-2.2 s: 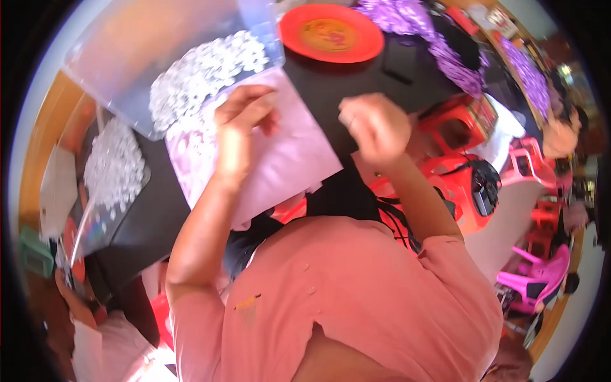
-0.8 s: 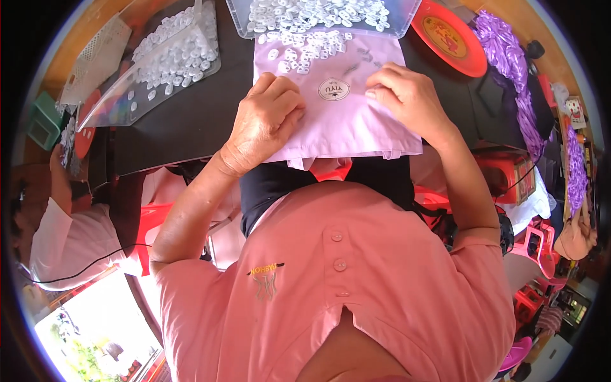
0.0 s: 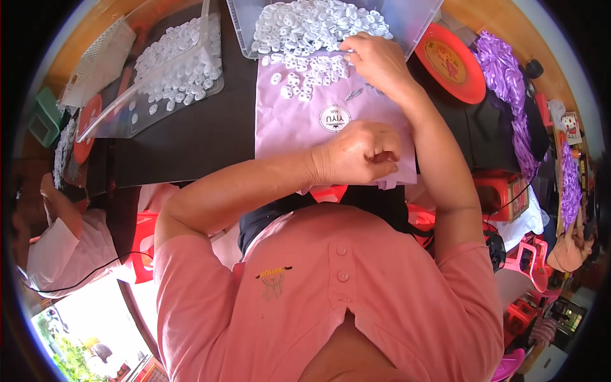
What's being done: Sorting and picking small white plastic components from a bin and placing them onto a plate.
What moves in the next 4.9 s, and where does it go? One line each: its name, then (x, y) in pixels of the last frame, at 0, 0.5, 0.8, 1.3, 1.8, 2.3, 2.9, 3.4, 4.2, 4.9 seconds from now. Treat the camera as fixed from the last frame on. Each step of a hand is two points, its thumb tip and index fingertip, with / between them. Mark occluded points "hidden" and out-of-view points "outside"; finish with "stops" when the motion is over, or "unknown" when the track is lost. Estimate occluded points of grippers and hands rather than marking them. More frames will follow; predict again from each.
white oval plastic shell: hidden hidden (354, 44) (350, 42) (342, 44) (341, 42) (356, 71) (358, 89) (365, 74) hidden
left hand: (392, 166)/(389, 158) (394, 161)/(398, 153) (359, 77)/(363, 78) (345, 42)/(344, 44) (327, 37)/(338, 47) (331, 39)/(341, 49) (315, 33)/(318, 34) (332, 84)/(333, 86) (329, 89)/(329, 88) (332, 71)/(330, 68)
right hand: (354, 53)/(346, 47) (361, 50)/(354, 47) (359, 46)/(352, 42) (356, 45)/(353, 45) (351, 47)/(340, 32) (349, 46)/(343, 37) (357, 65)/(364, 64) (360, 87)/(358, 83) (364, 72)/(362, 66) (382, 78)/(375, 73)

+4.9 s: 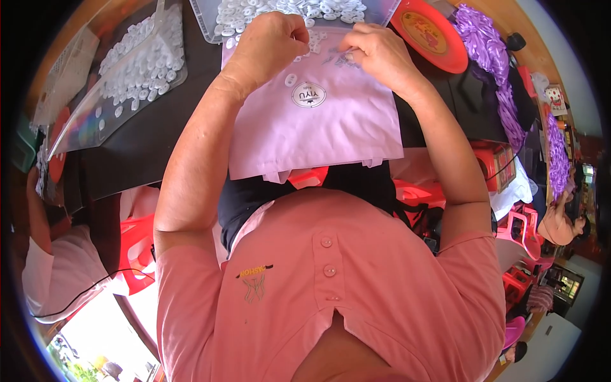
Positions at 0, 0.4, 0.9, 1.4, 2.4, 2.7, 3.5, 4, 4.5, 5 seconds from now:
left hand: (302, 47)/(300, 44) (308, 51)/(305, 47) (306, 48)/(303, 45) (326, 39)/(327, 41) (298, 22)/(302, 33) (293, 11)/(294, 24) (308, 29)/(305, 25) (306, 36)/(301, 34) (308, 37)/(301, 33) (331, 23)/(323, 18)
right hand: (357, 51)/(349, 46) (357, 55)/(350, 51) (356, 54)/(349, 52) (361, 50)/(357, 45) (317, 21)/(321, 22) (317, 15)/(317, 11) (338, 5)/(335, 4) (333, 1)/(327, 4) outside (327, 11)/(320, 13)

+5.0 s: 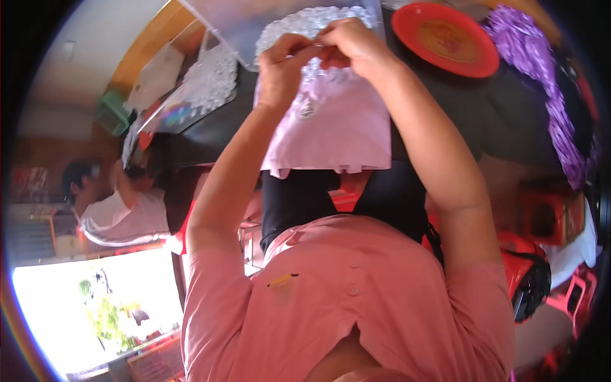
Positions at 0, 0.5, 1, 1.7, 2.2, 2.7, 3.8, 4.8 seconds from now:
left hand: (315, 51)/(311, 48) (481, 109)/(483, 81) (314, 45)/(317, 49) (295, 45)/(297, 46) (289, 47)/(296, 51) (290, 49)/(296, 52) (291, 50)/(298, 51) (249, 42)/(258, 49)
right hand: (316, 40)/(313, 43) (316, 36)/(319, 38) (314, 24)/(314, 22) (302, 37)/(301, 36) (307, 38)/(306, 35) (304, 43)/(304, 41) (310, 43)/(304, 40) (304, 77)/(302, 76)

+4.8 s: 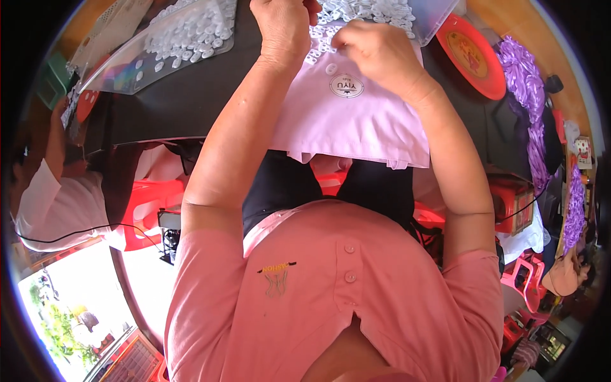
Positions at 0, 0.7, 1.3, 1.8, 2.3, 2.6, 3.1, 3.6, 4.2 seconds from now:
white oval plastic shell: hidden hidden hidden hidden (367, 9) (371, 17) (373, 19) (374, 24) (372, 24)
white plastic insert with holes: hidden hidden (381, 6) (377, 7) (374, 6) (376, 12) (375, 14) (374, 18) (373, 22)
left hand: outside outside/(338, 0) (360, 8)/(357, 12) (361, 10)/(359, 12) (366, 12)/(364, 12) (381, 22)/(376, 6) (380, 28)/(374, 9) (387, 34)/(376, 13) (384, 36)/(373, 16)
right hand: (348, 45)/(345, 42) (369, 24)/(364, 22) (388, 4)/(382, 7) (385, 5)/(378, 6) (384, 5)/(374, 8) (388, 8)/(379, 19) (384, 10)/(380, 25) (387, 13)/(382, 33) (384, 11)/(374, 28)

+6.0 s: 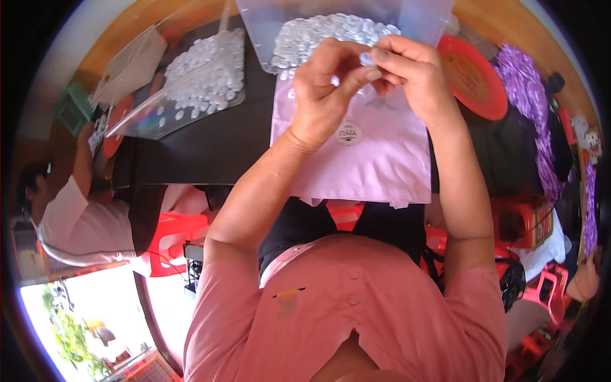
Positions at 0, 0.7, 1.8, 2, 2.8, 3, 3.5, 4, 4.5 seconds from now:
left hand: (375, 74)/(366, 61) (235, 32)/(234, 31) (363, 97)/(361, 92) (363, 94)/(359, 90) (351, 73)/(361, 84) (355, 76)/(361, 89) (352, 77)/(352, 89) (350, 75)/(347, 82) (340, 69)/(341, 77)
right hand: (376, 51)/(372, 65) (399, 36)/(397, 48) (384, 41)/(387, 51) (383, 44)/(387, 55) (367, 76)/(366, 79) (365, 78)/(367, 81) (363, 82)/(364, 85) (368, 85)/(361, 85) (372, 83)/(365, 78)

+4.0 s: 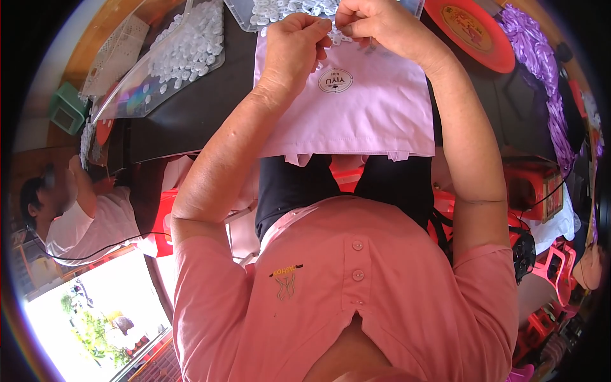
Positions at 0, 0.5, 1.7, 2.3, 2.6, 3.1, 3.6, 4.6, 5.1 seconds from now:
white oval plastic shell: (339, 31) hidden hidden (328, 16) (338, 8) (328, 12) (328, 14) (324, 17) (317, 10)
left hand: (330, 24)/(329, 31) (317, 18)/(320, 27) (274, 55)/(275, 51) (289, 57)/(284, 55) (328, 25)/(324, 27) (323, 10)/(324, 12) (315, 17)/(321, 21) (319, 19)/(322, 23) (301, 15)/(306, 20)
right hand: (351, 32)/(343, 32) (354, 29)/(346, 24) outside (330, 15)/(333, 19) (339, 2)/(335, 8) (335, 8)/(330, 9) (336, 7)/(329, 2) (330, 13)/(329, 12) (329, 9)/(327, 12)

